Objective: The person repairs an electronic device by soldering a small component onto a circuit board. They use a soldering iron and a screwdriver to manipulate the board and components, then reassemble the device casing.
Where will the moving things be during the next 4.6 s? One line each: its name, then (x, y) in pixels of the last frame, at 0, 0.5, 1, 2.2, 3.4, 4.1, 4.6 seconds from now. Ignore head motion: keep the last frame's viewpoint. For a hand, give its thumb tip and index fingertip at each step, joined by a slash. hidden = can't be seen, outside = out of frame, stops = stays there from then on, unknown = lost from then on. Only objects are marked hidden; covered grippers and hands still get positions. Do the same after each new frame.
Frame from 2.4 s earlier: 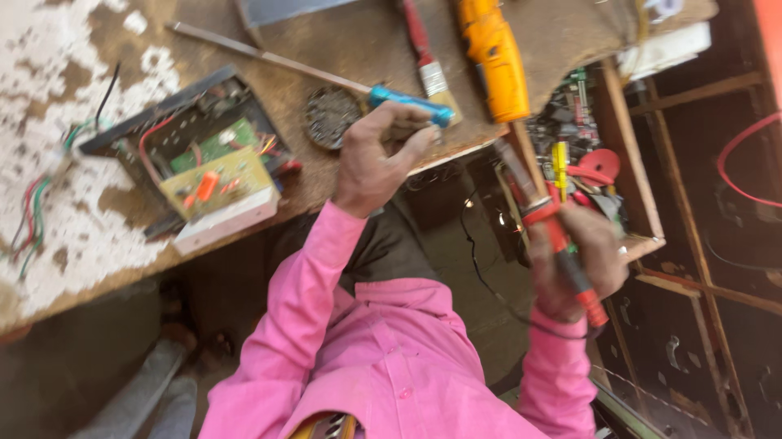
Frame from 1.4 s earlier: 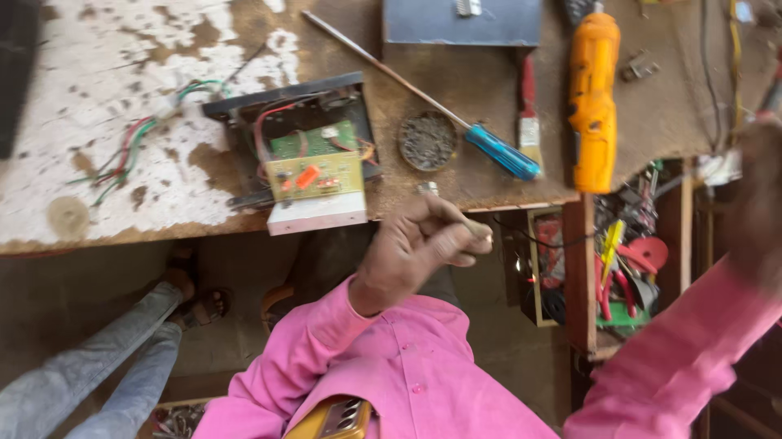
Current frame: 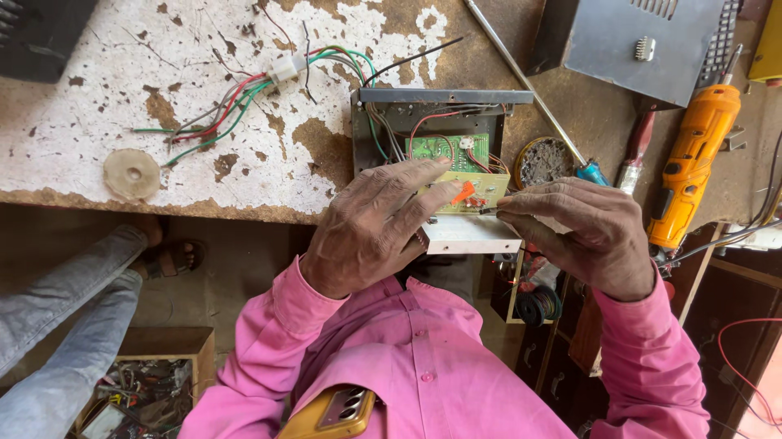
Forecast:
circuit board with heat sink: (464, 210) (472, 205) (485, 210) (493, 209) (488, 217) stops
open metal device chassis with wires: (434, 137) (434, 137) (434, 137) (434, 137) (441, 151) stops
small black IC chip: (489, 211) (500, 212) (523, 214) (531, 212) (512, 243) (518, 232) (515, 235)
left hand: (420, 224)/(452, 182) (440, 235)/(455, 189) (464, 227)/(478, 198) (477, 221)/(491, 193) (457, 246)/(465, 228) (471, 243)/(477, 211) (467, 243)/(472, 223)
right hand: (508, 224)/(507, 202) (513, 217)/(519, 198) (543, 218)/(539, 196) (564, 222)/(552, 194) (556, 264)/(531, 233) (558, 254)/(533, 223) (555, 260)/(527, 230)

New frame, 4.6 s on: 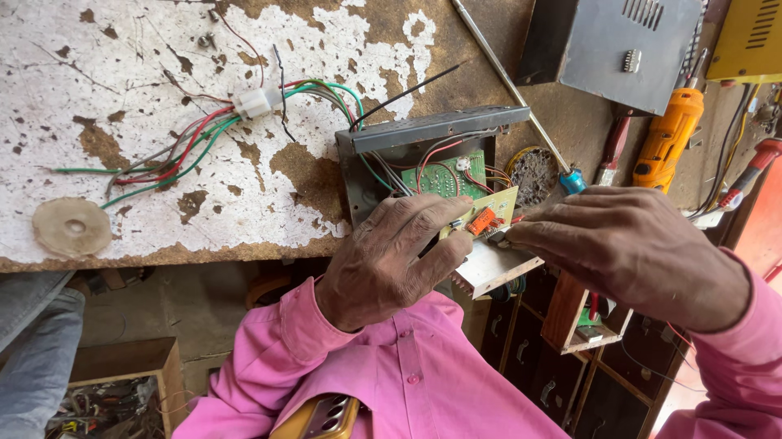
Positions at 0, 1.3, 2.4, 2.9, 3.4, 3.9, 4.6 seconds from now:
circuit board with heat sink: (489, 238) (488, 247) (479, 249) (468, 241) (443, 229) (427, 226) (434, 234)
small black IC chip: (497, 238) (498, 252) (489, 247) (478, 244) (450, 232) (433, 236) (443, 242)
left hand: (453, 252)/(460, 234) (461, 270)/(456, 252) (452, 266)/(449, 254) (436, 255)/(438, 242) (412, 253)/(433, 234) (397, 258)/(429, 226) (410, 262)/(431, 230)
right hand: (536, 260)/(508, 232) (508, 296)/(529, 261) (496, 279)/(498, 248) (482, 276)/(491, 246) (452, 264)/(466, 235) (439, 266)/(448, 233) (447, 278)/(470, 233)

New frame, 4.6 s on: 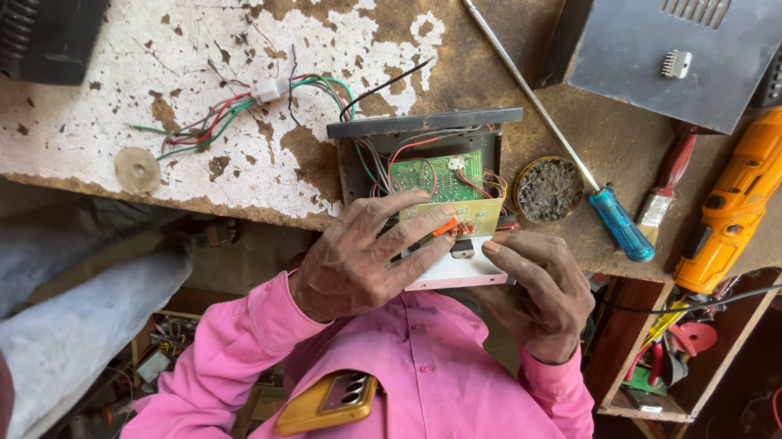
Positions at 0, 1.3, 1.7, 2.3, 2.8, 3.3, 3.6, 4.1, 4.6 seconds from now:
circuit board with heat sink: (452, 238) (465, 233) (463, 234) (461, 235) (461, 230) stops
small black IC chip: (462, 248) (483, 239) (482, 238) (482, 241) (475, 235) (470, 230) (466, 230) (471, 235) (469, 263)
left hand: (423, 261)/(446, 232) (437, 256)/(460, 236) (434, 257)/(461, 236) (434, 254)/(466, 231) (434, 249)/(460, 231) (448, 217)/(454, 190) (451, 219)/(455, 195) (460, 241)/(465, 188) (445, 264)/(444, 251)
right hand: (462, 286)/(489, 242) (478, 279)/(495, 247) (475, 281)/(496, 245) (487, 286)/(499, 249) (494, 258)/(488, 237) (481, 222)/(480, 188) (475, 223)/(475, 187) (521, 265)/(512, 227) (483, 295)/(472, 243)

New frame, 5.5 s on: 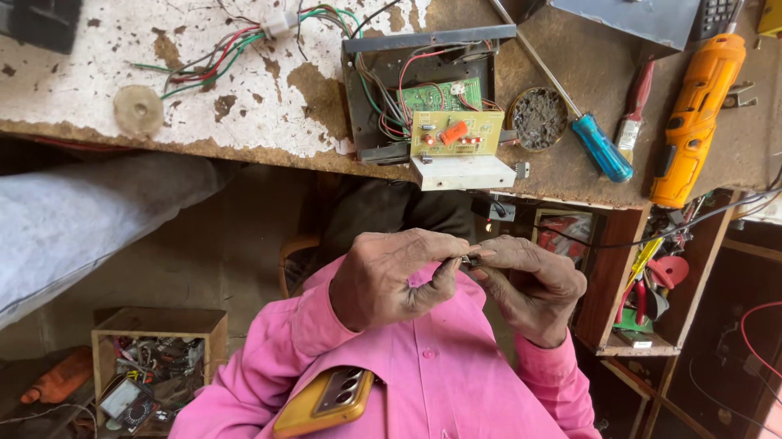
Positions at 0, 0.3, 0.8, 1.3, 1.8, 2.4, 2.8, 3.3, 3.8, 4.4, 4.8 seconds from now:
circuit board with heat sink: (458, 146) (458, 146) (458, 146) (441, 148) (412, 57) (435, 67) (449, 79) (459, 85) (442, 67) stops
open metal device chassis with wires: (423, 85) (423, 85) (423, 85) (423, 85) (416, 130) (421, 136) (421, 133) (422, 134) (429, 126) stops
small black IC chip: (468, 260) (463, 265) (462, 261) (501, 204) (463, 123) (453, 115) (521, 103) (489, 82) (476, 55) (464, 66) (465, 69)
left hand: (453, 262)/(457, 246) (445, 271)/(454, 257) (442, 264)/(459, 245) (437, 168)/(448, 145) (415, 100)/(401, 11) (421, 65)/(400, 37) (440, 105)/(444, 49) (450, 138)/(479, 50) (431, 111)/(441, 49) (426, 121)/(432, 61) (429, 117)/(434, 60)
right hand: (473, 269)/(486, 251) (466, 271)/(474, 257) (468, 271)/(474, 255) (509, 212)/(515, 195) (456, 134)/(473, 101) (466, 125)/(483, 96) (516, 124)/(532, 92) (498, 103)/(498, 66) (490, 74)/(486, 36) (484, 79)/(474, 48) (485, 83)/(478, 51)

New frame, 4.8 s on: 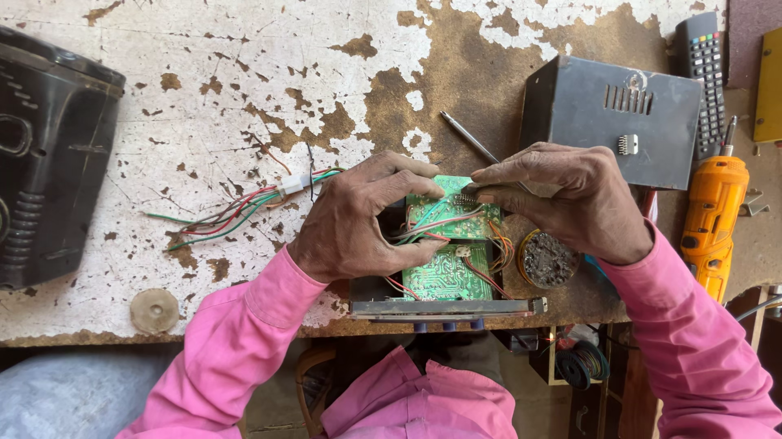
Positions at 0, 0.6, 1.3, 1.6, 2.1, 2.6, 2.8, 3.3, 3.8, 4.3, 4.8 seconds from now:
circuit board with heat sink: (446, 207) (446, 206) (450, 198) (452, 196) (453, 194) (448, 203) (448, 203) (461, 215) (467, 218) (471, 217) (485, 224)
small black IC chip: (468, 194) (466, 193) (469, 185) (471, 182) (473, 180) (466, 191) (468, 193) (485, 206) (492, 208) (494, 208) (509, 219)
left hand: (438, 243)/(438, 194) (438, 244)/(438, 193) (445, 232)/(444, 188) (445, 225)/(444, 181) (449, 222)/(449, 179) (444, 235)/(445, 188) (446, 237)/(444, 192) (457, 248)/(455, 211) (463, 252)/(462, 215) (469, 252)/(466, 212) (481, 262)/(485, 218)
right hand: (488, 203)/(479, 178) (488, 203)/(477, 179) (490, 199)/(463, 176) (490, 190)/(469, 172) (487, 188)/(469, 172) (481, 200)/(464, 180) (477, 200)/(469, 185) (495, 222)/(493, 202) (505, 221)/(500, 202) (504, 219)/(496, 199) (518, 230)/(517, 211)

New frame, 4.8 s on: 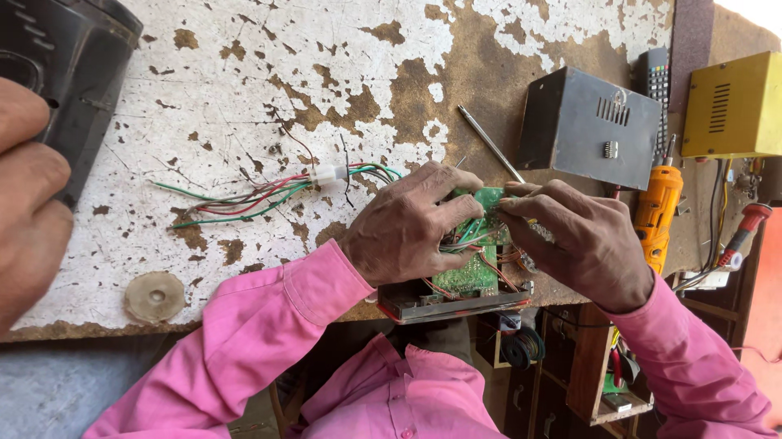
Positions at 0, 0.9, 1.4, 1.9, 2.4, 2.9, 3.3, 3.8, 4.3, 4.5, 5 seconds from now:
circuit board with heat sink: (477, 216) (457, 213) (460, 208) (472, 211) (473, 211) (477, 211) (478, 209) (473, 209) (465, 208) stops
small black IC chip: (497, 212) hidden hidden (485, 236) (481, 233) (486, 231) (485, 230) (483, 226) hidden hidden hidden
left hand: (468, 252)/(477, 211) (462, 249)/(462, 180) (451, 251)/(468, 189) (453, 257)/(472, 204) (450, 256)/(471, 206) (458, 258)/(479, 205) (460, 256)/(480, 204) (465, 254)/(477, 203) (454, 247)/(475, 197) (454, 245)/(475, 197) (453, 241)/(475, 194)
right hand: (503, 222)/(506, 205) (491, 235)/(487, 205) (479, 233)/(482, 215) (478, 249)/(501, 231) (479, 252)/(489, 232) (493, 248)/(493, 229) (497, 250)/(493, 227) (490, 245)/(489, 223) (494, 240)/(489, 219) (491, 243)/(488, 223) (484, 233)/(482, 215)

